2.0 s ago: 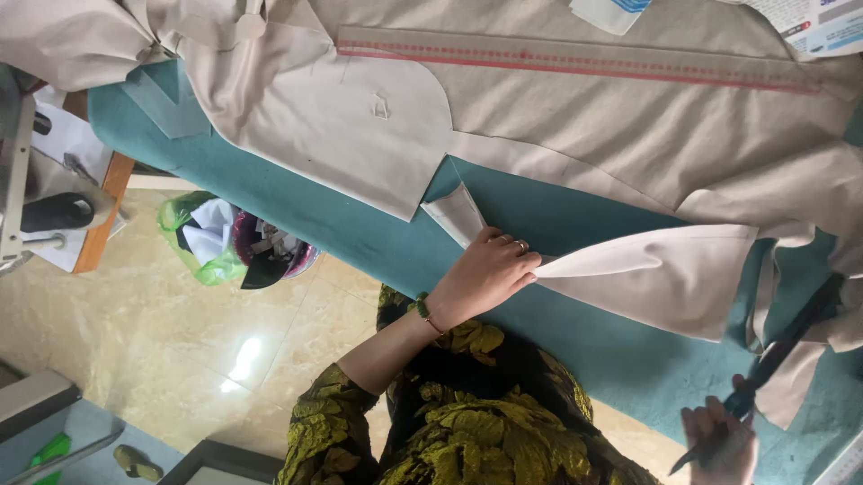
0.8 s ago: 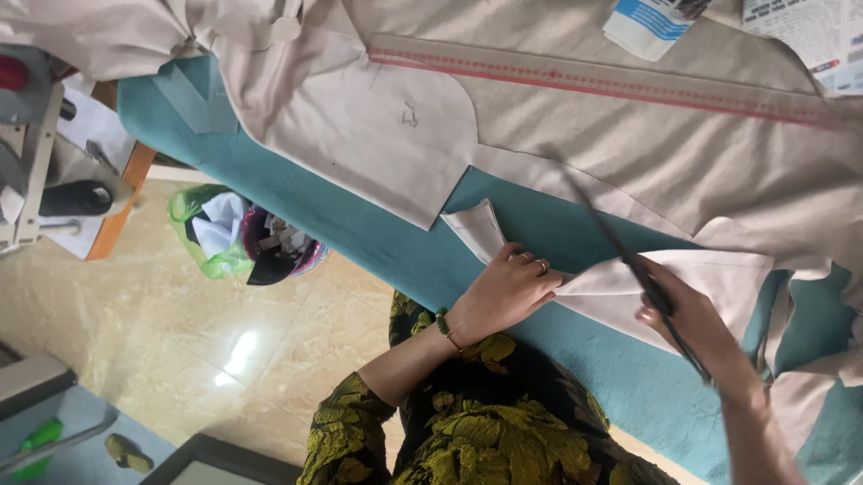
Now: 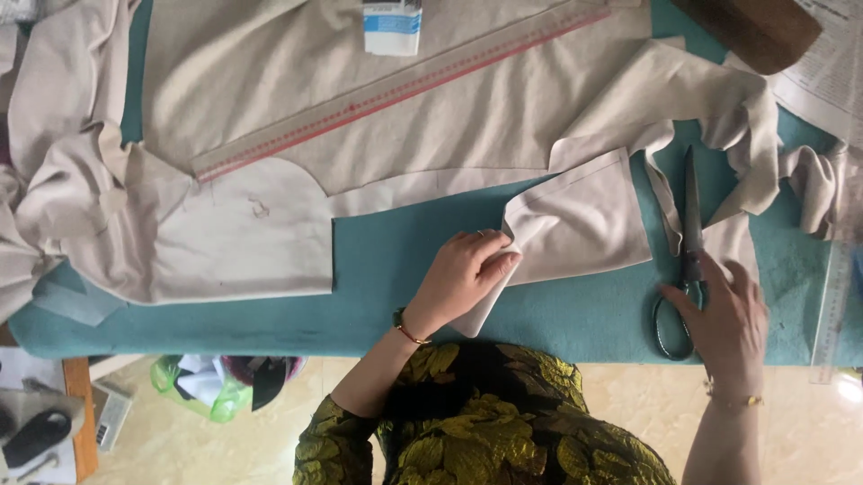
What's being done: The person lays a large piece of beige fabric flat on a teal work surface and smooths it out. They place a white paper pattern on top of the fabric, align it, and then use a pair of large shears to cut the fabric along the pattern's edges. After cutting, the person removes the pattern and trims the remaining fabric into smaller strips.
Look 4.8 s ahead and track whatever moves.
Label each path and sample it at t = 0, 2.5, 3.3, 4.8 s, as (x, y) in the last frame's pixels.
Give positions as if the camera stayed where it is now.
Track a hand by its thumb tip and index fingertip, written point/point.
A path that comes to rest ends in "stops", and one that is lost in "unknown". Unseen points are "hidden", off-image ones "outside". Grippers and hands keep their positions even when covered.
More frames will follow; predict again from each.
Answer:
large black shears: (689, 263) (698, 331) stops
large beige fabric piece: (378, 88) hidden (406, 82) (429, 154)
long pale fabric remnant with narrow strip: (425, 185) (425, 185) (479, 277) (434, 310)
right hand: (658, 293)/(697, 252) (722, 73)/(741, 50) (737, 282)/(751, 255) (689, 192)/(690, 185)

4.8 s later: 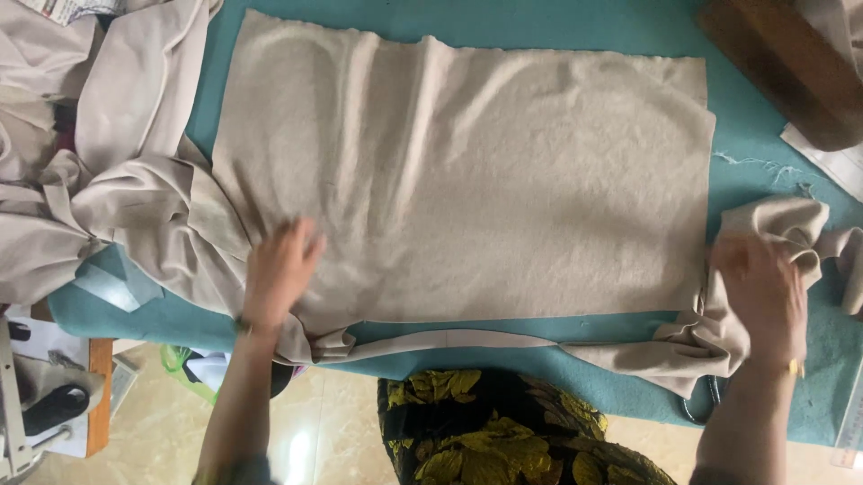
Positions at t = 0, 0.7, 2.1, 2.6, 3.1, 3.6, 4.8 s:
large beige fabric piece: (465, 182) (481, 177) (471, 156) stops
white pattern piece: hidden hidden hidden hidden outside (590, 228) (538, 253)
left hand: (319, 238)/(302, 240) (260, 42)/(253, 45) (312, 182)/(281, 154) (313, 178)/(285, 155) (389, 197)/(373, 167) (560, 279)/(533, 245) (462, 223)/(468, 212)
right hand: (721, 253)/(722, 245) (737, 47)/(745, 57) (722, 174)/(765, 140) (855, 39)/(855, 37) (834, 113)/outside (543, 255)/(546, 260) (656, 211)/(651, 205)

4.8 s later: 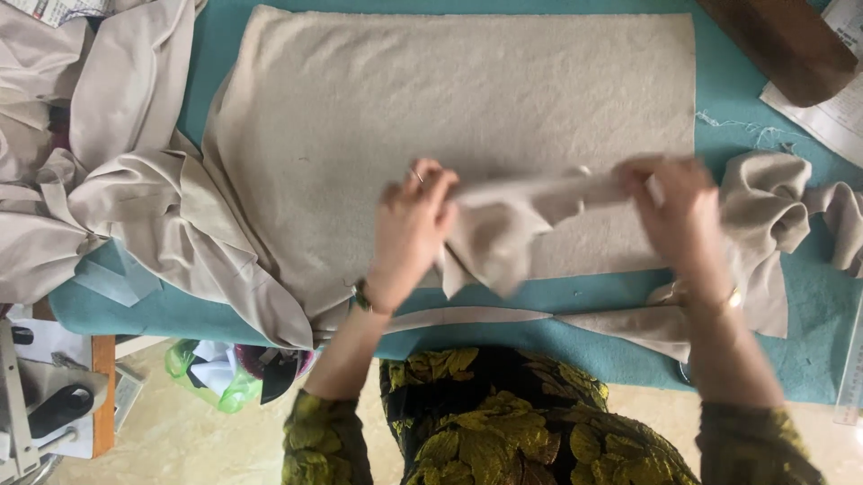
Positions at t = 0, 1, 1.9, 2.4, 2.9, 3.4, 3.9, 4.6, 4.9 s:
white pattern piece: (519, 222) (543, 132) (530, 172) (523, 181) (531, 178) stops
left hand: (443, 197)/(448, 185) (380, 208)/(373, 196) (384, 251)/(367, 233) (380, 257)/(362, 239) (373, 262)/(352, 246) (359, 202)/(348, 196) (391, 87)/(370, 54) (386, 142)/(365, 112) (371, 181)/(345, 150)
right hand: (631, 174)/(626, 168) (679, 226)/(690, 211) (689, 231)/(691, 239) (676, 243)/(683, 248) (688, 271)/(701, 277) (701, 243)/(706, 240) (701, 232)/(707, 201) (714, 219)/(730, 195) (666, 197)/(682, 168)

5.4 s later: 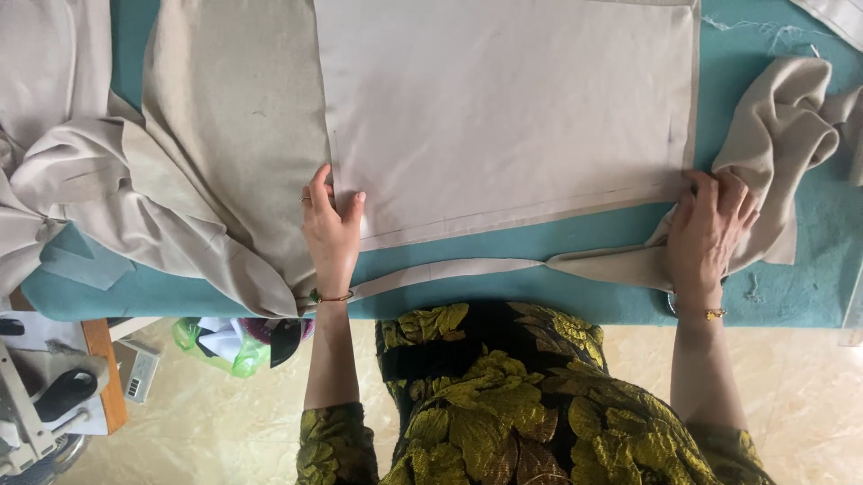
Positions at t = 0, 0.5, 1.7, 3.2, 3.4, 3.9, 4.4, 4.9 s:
white pattern piece: (512, 110) (503, 114) (506, 109) (510, 116) (509, 120) (504, 112) (500, 123) (500, 123)
left hand: (360, 196)/(328, 168) (329, 226)/(316, 223) (335, 76)/(306, 54) (330, 28)/(313, 2) (349, 61)/(313, 30) (347, 173)/(314, 149) (509, 156)/(490, 108) (397, 143)/(362, 109)
right hand: (689, 201)/(692, 176) (684, 182)/(690, 164) (671, 77)/(671, 54) (671, 15)/(704, 34) (685, 43)/(695, 21) (676, 144)/(689, 116) (549, 125)/(562, 69) (637, 76)/(668, 19)

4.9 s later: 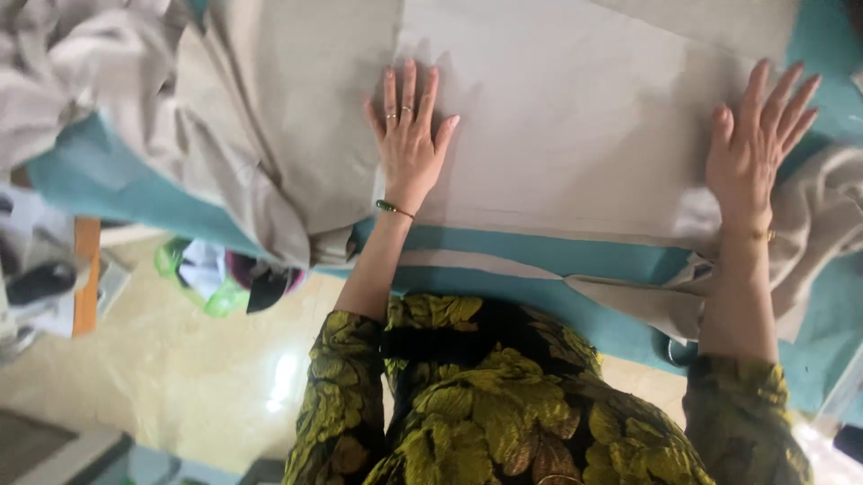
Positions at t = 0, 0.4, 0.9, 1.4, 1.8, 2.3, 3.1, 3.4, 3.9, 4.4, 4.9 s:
large black shears: (681, 352) (681, 352) (681, 352) (681, 352) (681, 352) (708, 360) (789, 421) outside (787, 389) (672, 385) (692, 397)
left hand: (457, 117)/(434, 71) (347, 160)/(307, 121) (398, 252)/(386, 206) (433, 53)/(402, 15) outside outside (751, 241)/(766, 188) (724, 289)/(735, 234) (621, 324)/(648, 293) (634, 284)/(663, 259) (661, 283)/(684, 252)
right hand: (720, 113)/(763, 66) (582, 190)/(608, 143) (455, 239)/(467, 195) (518, 292)/(546, 261) (564, 348)/(602, 331) (693, 361)/(727, 350) outside/(810, 482) outside (803, 445)/(760, 359) (704, 423)/(649, 377) (717, 434)/(662, 378)

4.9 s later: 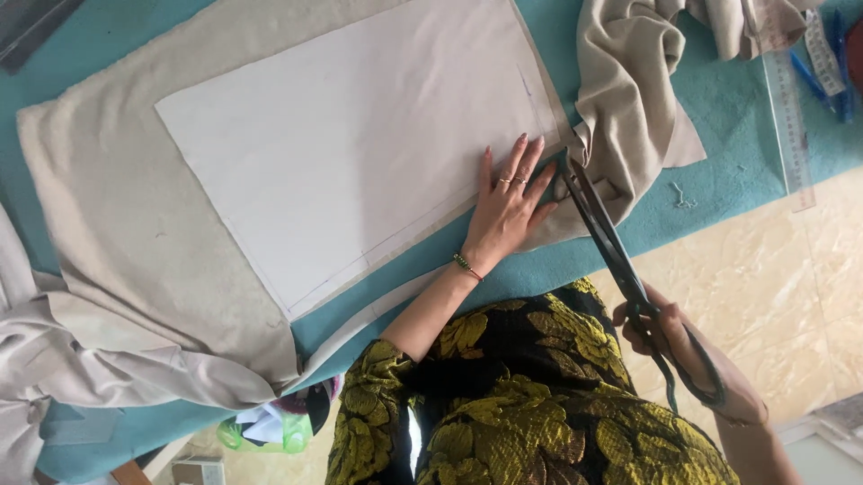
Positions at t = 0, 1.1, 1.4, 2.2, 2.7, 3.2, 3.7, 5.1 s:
large black shears: (634, 290) (649, 278) (615, 270) (595, 215) (565, 223) (579, 214) (589, 203) (579, 170)
left hand: (557, 203)/(553, 166) (554, 191)/(555, 149) stops
right hand: (666, 313)/(610, 284) (690, 330)/(635, 282) (632, 300)/(607, 256) (600, 240)/(592, 200) (604, 250)/(582, 215) (603, 241)/(586, 199) (602, 223)/(587, 191) (599, 188)/(581, 175)

